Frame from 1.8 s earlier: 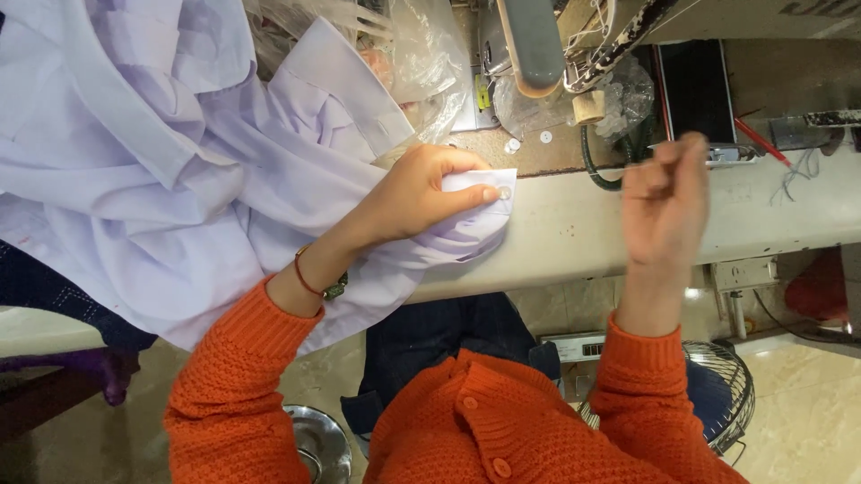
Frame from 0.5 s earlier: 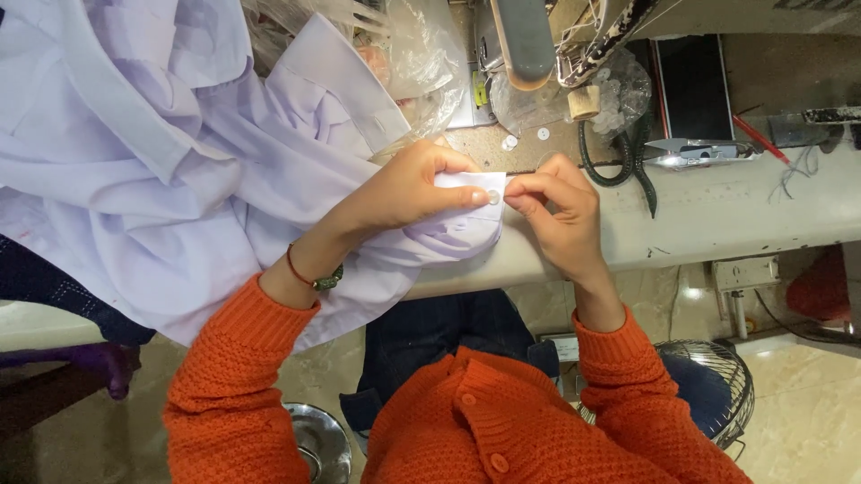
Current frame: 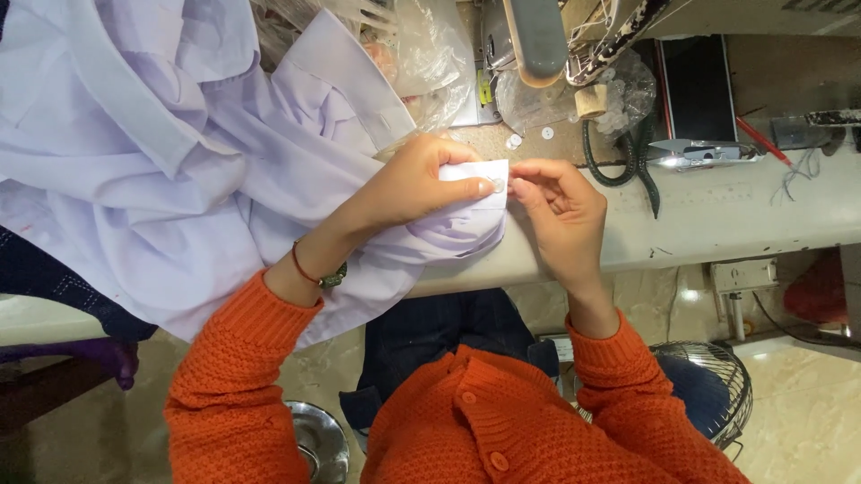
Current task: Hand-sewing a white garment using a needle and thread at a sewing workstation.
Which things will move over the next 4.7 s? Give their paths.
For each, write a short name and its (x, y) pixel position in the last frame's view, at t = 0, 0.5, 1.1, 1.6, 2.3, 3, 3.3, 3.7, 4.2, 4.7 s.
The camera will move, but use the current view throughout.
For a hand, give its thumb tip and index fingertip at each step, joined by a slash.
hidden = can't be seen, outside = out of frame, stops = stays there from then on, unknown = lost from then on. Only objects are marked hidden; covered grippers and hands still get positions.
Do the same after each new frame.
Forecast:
sewing needle with white thread: (509, 184) (787, 189) (516, 205) (491, 196) (518, 187) (727, 147) (712, 154) (514, 175) (508, 180) (507, 182)
left hand: (486, 191)/(491, 182) (473, 179)/(432, 180) (471, 173)/(473, 175) (475, 174)/(472, 178) (495, 192)/(491, 189) (494, 186)/(460, 187) (488, 174)/(446, 183) (484, 178)/(485, 169) (482, 183)/(486, 173) (484, 186)/(488, 175)
right hand: (514, 181)/(515, 171) (756, 207)/(759, 199) (513, 206)/(541, 193) (488, 207)/(520, 202) (529, 173)/(508, 186) (749, 146)/(739, 144) (734, 142)/(737, 144) (521, 173)/(517, 169) (516, 175)/(511, 174) (513, 179)/(511, 177)

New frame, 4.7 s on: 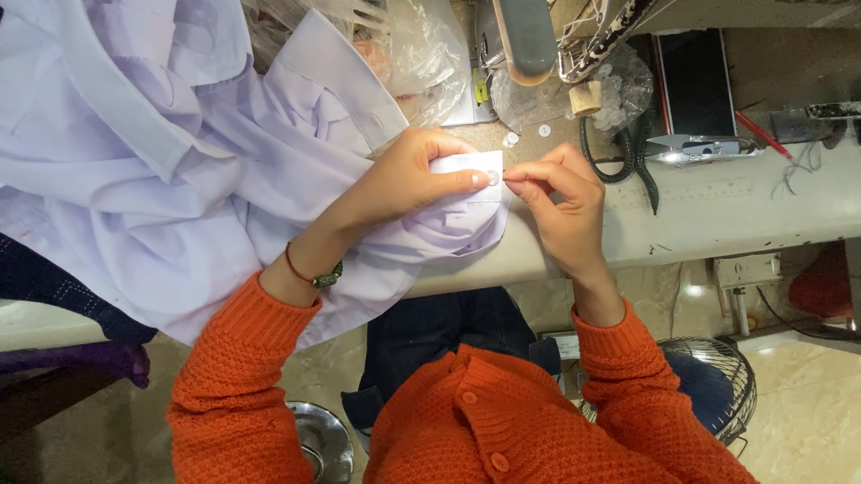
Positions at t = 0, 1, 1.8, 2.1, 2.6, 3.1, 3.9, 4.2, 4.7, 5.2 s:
sewing needle with white thread: (502, 179) (492, 176) (762, 290) (516, 203) (490, 194) (501, 187) (639, 129) (792, 142) (642, 152) (499, 185)
left hand: (479, 184)/(483, 172) (483, 180)/(482, 174) (468, 158)/(428, 171) (466, 173)/(465, 167) (471, 179)/(467, 174) (483, 184)/(479, 175) (481, 184)/(485, 175) (488, 176)/(450, 186) (473, 174)/(459, 169) (488, 186)/(492, 164)
right hand: (508, 176)/(505, 174) (497, 177)/(494, 165) (790, 275)/(805, 290) (517, 205)/(538, 190) (493, 198)/(521, 194) (516, 175)/(526, 183) (654, 132)/(639, 129) (802, 145)/(796, 140) (649, 146)/(648, 147) (502, 190)/(500, 178)

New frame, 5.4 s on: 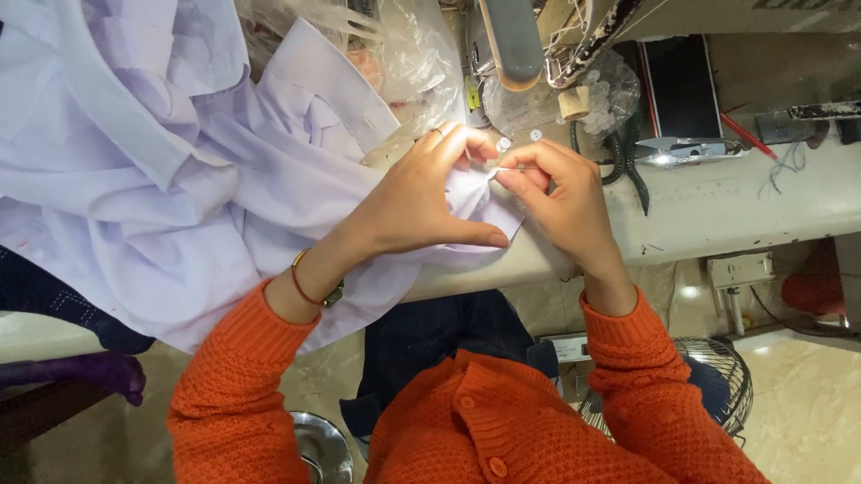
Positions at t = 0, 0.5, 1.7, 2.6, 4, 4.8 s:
sewing needle with white thread: (496, 169) (531, 136) (500, 172) (497, 171) (494, 163) (475, 163)
left hand: (503, 227)/(491, 155) (465, 154)/(487, 140) (446, 171)/(487, 153) (475, 177)/(480, 168) (476, 167)/(481, 158) (480, 171)/(480, 162)
right hand: (498, 174)/(500, 171) (546, 143)/(527, 136) (506, 173)/(506, 171) (509, 166)/(508, 165) (503, 164)/(504, 162) (476, 164)/(478, 167)

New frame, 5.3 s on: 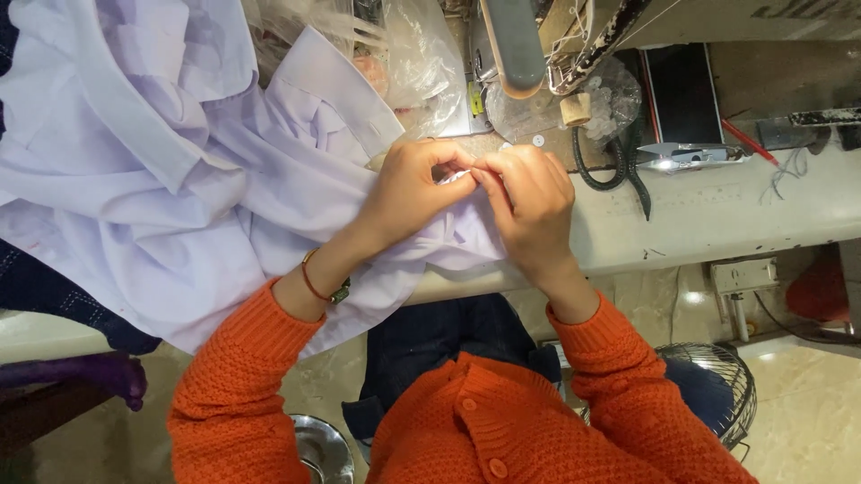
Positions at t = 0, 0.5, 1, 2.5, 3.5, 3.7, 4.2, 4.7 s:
sewing needle with white thread: (472, 168) (490, 192) (444, 273) (546, 165) (635, 180) (684, 211) (506, 198) (497, 169)
left hand: (479, 178)/(477, 172) (470, 163)/(474, 157) stops
right hand: (477, 168)/(478, 166) (493, 196)/(492, 184) (450, 276)/(443, 271) (562, 171)/(556, 159) (652, 174)/(645, 173) (682, 212)/(676, 216) (510, 206)/(511, 199) (501, 175)/(502, 168)

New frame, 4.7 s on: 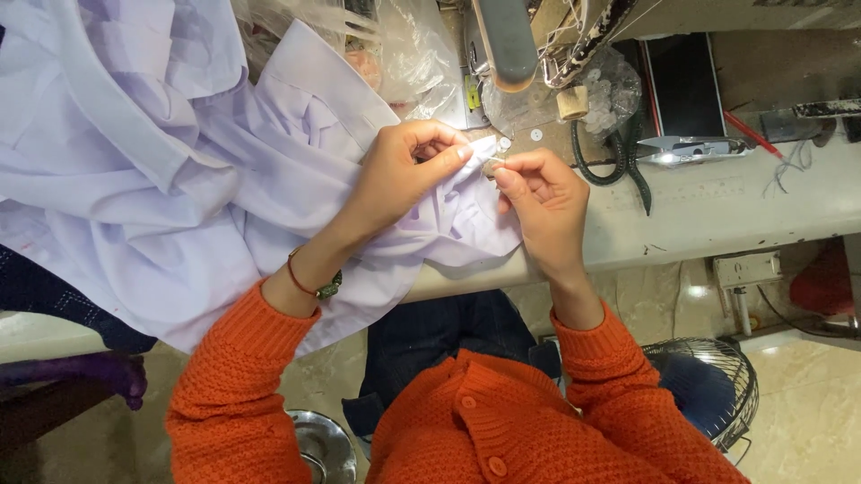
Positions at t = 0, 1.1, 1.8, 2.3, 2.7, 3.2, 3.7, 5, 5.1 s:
white shirt: (223, 177) (222, 176) (271, 185) (215, 225) (218, 195) stops
sewing needle with white thread: (495, 164) (521, 221) (508, 177) (501, 182) (495, 187) (530, 219) (540, 231) (485, 177) (484, 177)
left hand: (468, 153)/(471, 152) (462, 151)/(466, 148) (469, 164)/(478, 172) (472, 170)/(475, 162) (464, 168)/(467, 161) (468, 169)/(473, 164) (464, 168)/(470, 162) (470, 172)/(475, 167) (471, 175)/(476, 170)
right hand: (499, 170)/(500, 163) (529, 186)/(531, 188) (512, 186)/(521, 165) (512, 188)/(517, 167) (507, 197)/(506, 190) (532, 210)/(534, 205) (544, 212)/(546, 211) (483, 178)/(495, 179) (483, 180)/(495, 180)

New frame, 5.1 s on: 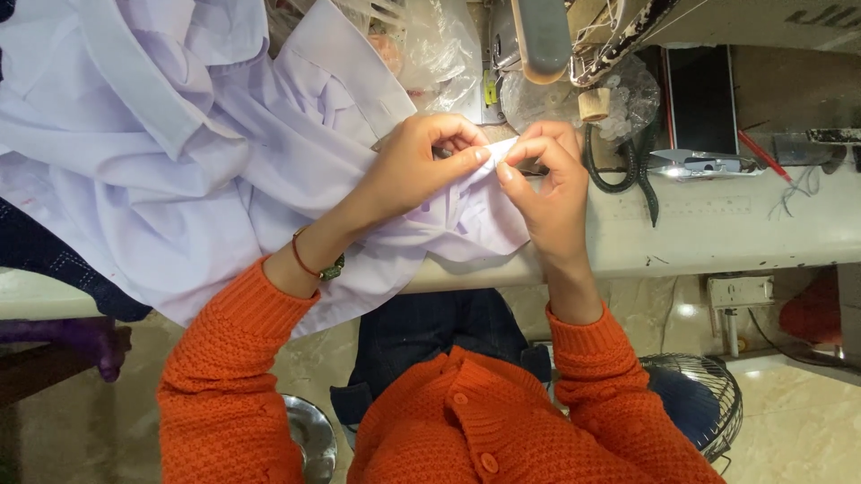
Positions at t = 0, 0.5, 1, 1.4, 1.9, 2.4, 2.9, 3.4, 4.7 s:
sewing needle with white thread: (498, 161) (506, 164) (499, 165) (498, 161) (505, 153) (517, 155) (522, 166) (512, 153) (500, 166)
left hand: (485, 157)/(490, 153) (489, 159)/(492, 155) (485, 153)/(491, 148) (487, 156)/(492, 149) (492, 168)/(497, 164) (492, 177)/(491, 176) (490, 179)/(486, 181) (484, 163)/(489, 161) (483, 165)/(490, 147)
right hand: (497, 163)/(508, 165) (512, 166)/(511, 165) (500, 175)/(513, 159) (492, 170)/(510, 165) (508, 153)/(520, 162) (515, 155)/(523, 149) (538, 157)/(518, 147) (544, 176)/(571, 143) (501, 170)/(516, 165)

